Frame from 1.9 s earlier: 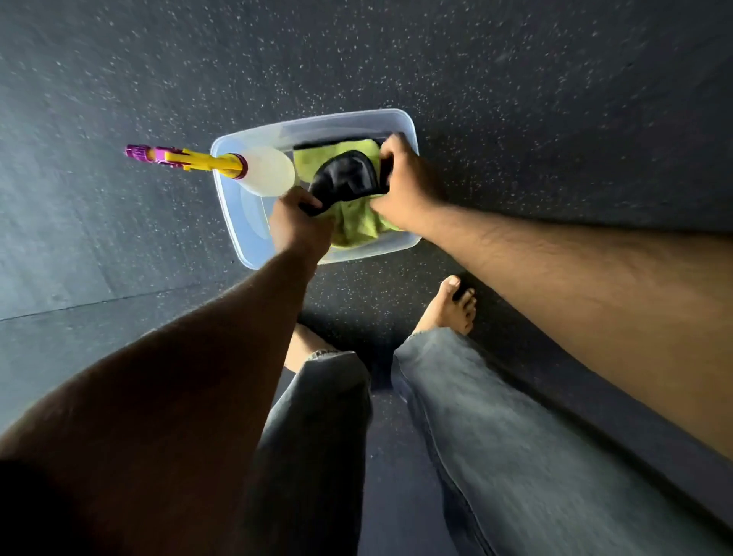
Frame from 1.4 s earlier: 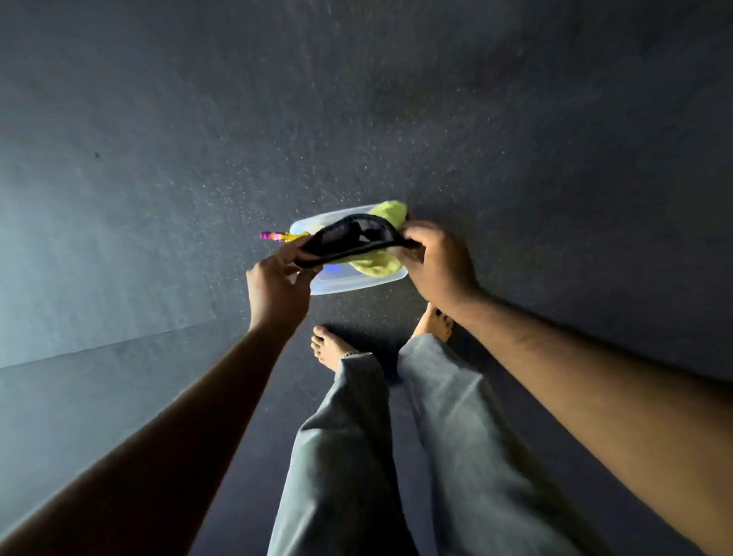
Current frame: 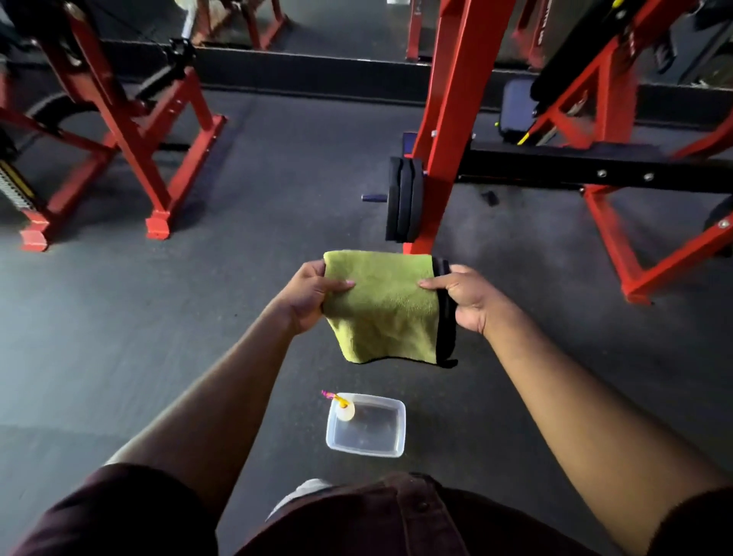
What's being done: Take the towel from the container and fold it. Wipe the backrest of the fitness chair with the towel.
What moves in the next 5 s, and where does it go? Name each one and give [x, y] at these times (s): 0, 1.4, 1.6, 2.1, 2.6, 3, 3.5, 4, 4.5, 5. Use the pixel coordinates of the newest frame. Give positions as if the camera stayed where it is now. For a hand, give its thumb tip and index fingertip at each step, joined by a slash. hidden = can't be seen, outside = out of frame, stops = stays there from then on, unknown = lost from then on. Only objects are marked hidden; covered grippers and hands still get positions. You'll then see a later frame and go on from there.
green towel with black trim: [387, 307] [257, 46] [260, 27] outside outside outside outside outside outside outside
left hand: [350, 288]/[355, 271] [232, 37]/[238, 35] [236, 16]/[240, 11] outside outside outside outside outside outside outside
right hand: [418, 286]/[416, 274] [263, 15]/[264, 29] [266, 11]/[277, 17] outside outside outside outside outside outside outside

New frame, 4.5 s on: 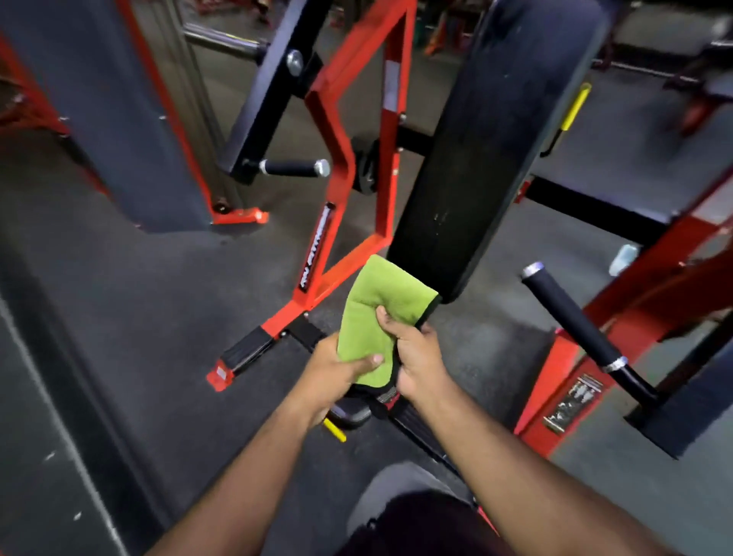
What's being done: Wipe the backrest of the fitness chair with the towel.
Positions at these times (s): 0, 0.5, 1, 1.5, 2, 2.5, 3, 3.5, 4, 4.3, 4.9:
green towel with black trim: [384, 321] [403, 233] [451, 130] [507, 26] [514, 52] [553, 30] [546, 12] outside [550, 25] outside outside
left hand: [382, 362]/[379, 341] [386, 251]/[386, 238] [438, 108]/[437, 99] [468, 60]/[465, 61] [460, 63]/[465, 56] [461, 61]/[464, 57] [460, 59]/[463, 67] [470, 61]/[462, 63] [464, 60]/[463, 64] stops
right hand: [372, 317]/[376, 308] [397, 228]/[405, 229] [442, 126]/[473, 124] [497, 53]/[525, 8] [507, 77]/[520, 29] [549, 36]/outside [540, 24]/outside outside [549, 40]/outside [511, 0]/outside [531, 1]/outside

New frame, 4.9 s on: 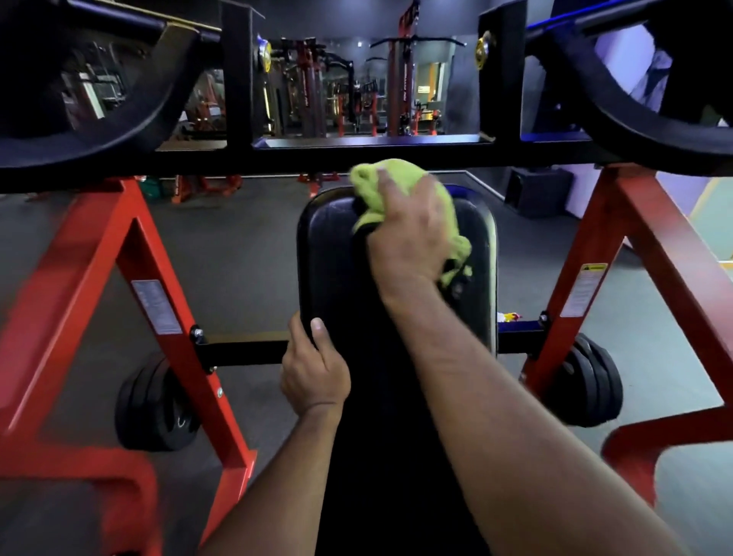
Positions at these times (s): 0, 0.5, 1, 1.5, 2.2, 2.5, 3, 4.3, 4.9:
green towel with black trim: [407, 210] [468, 242] [363, 314] [394, 193] [401, 212] [365, 336] [360, 306] [398, 333] [463, 391]
left hand: [314, 323]/[302, 313] [312, 325]/[299, 313] [315, 328]/[301, 320] [313, 324]/[302, 316] [314, 324]/[302, 319] [326, 340]/[304, 337] [323, 433]/[307, 418] [313, 440]/[316, 437] [312, 440]/[325, 445]
right hand: [388, 218]/[374, 174] [479, 255]/[456, 207] [361, 339]/[338, 304] [391, 197]/[369, 157] [374, 241]/[362, 192] [349, 369]/[327, 320] [341, 348]/[322, 302] [389, 349]/[380, 307] [466, 409]/[456, 361]

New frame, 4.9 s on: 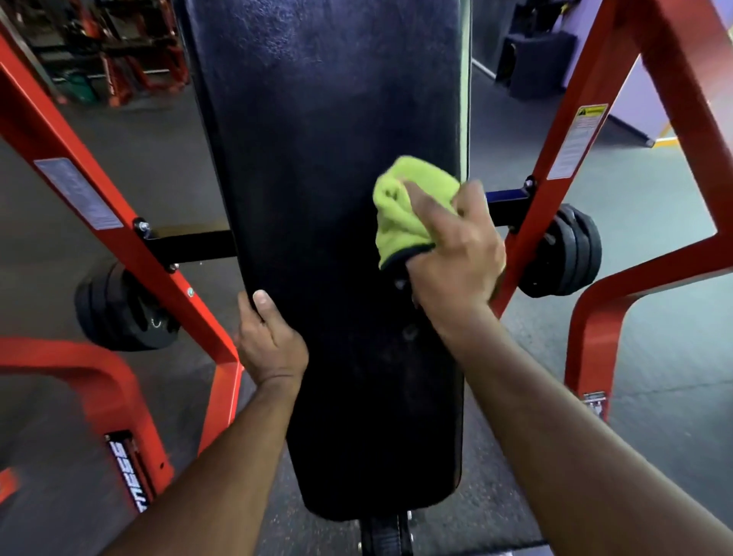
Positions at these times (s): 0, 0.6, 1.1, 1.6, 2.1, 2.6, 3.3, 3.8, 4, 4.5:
green towel with black trim: [424, 218] [428, 271] [295, 314] [384, 218] [369, 391] [331, 308] [335, 316] [423, 367] [331, 384] [414, 418]
left hand: [253, 296]/[274, 304] [258, 307]/[249, 300] [275, 352]/[283, 338] [284, 374]/[279, 364] [295, 399]/[285, 378] [299, 411]/[281, 389] [301, 413]/[282, 390] [324, 458]/[286, 438] [348, 469]/[296, 447] [365, 492]/[293, 462]
right hand: [427, 242]/[414, 178] [433, 304]/[429, 246] [273, 347]/[255, 328] [399, 263]/[392, 179] [364, 405]/[334, 376] [328, 341]/[295, 290] [329, 352]/[301, 309] [415, 379]/[419, 340] [319, 402]/[293, 372] [412, 412]/[405, 380]

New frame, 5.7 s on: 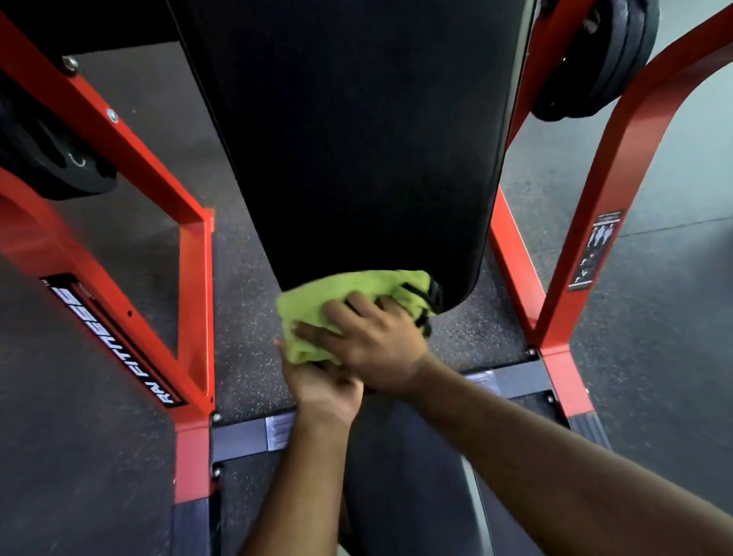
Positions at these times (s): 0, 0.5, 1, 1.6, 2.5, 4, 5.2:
green towel with black trim: [353, 310] [388, 333] [416, 352] [313, 335] [467, 116] hidden hidden

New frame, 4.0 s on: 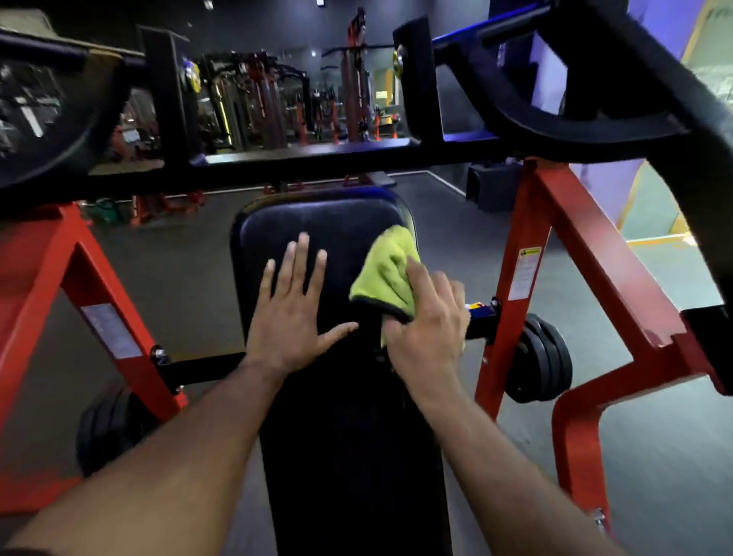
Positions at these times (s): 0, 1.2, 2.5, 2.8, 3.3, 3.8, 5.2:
green towel with black trim: [392, 275] [322, 178] [426, 250] [436, 361] [434, 358] [454, 477] outside
left hand: [351, 323]/[320, 257] [340, 309]/[295, 256] [362, 350]/[363, 292] [365, 349]/[365, 291] [385, 369]/[373, 316] [394, 434]/[416, 375] outside/[441, 506]
right hand: [384, 310]/[394, 255] [274, 189]/[264, 169] [408, 250]/[439, 234] [414, 369]/[453, 353] [411, 358]/[448, 331] [435, 469]/[466, 451] outside

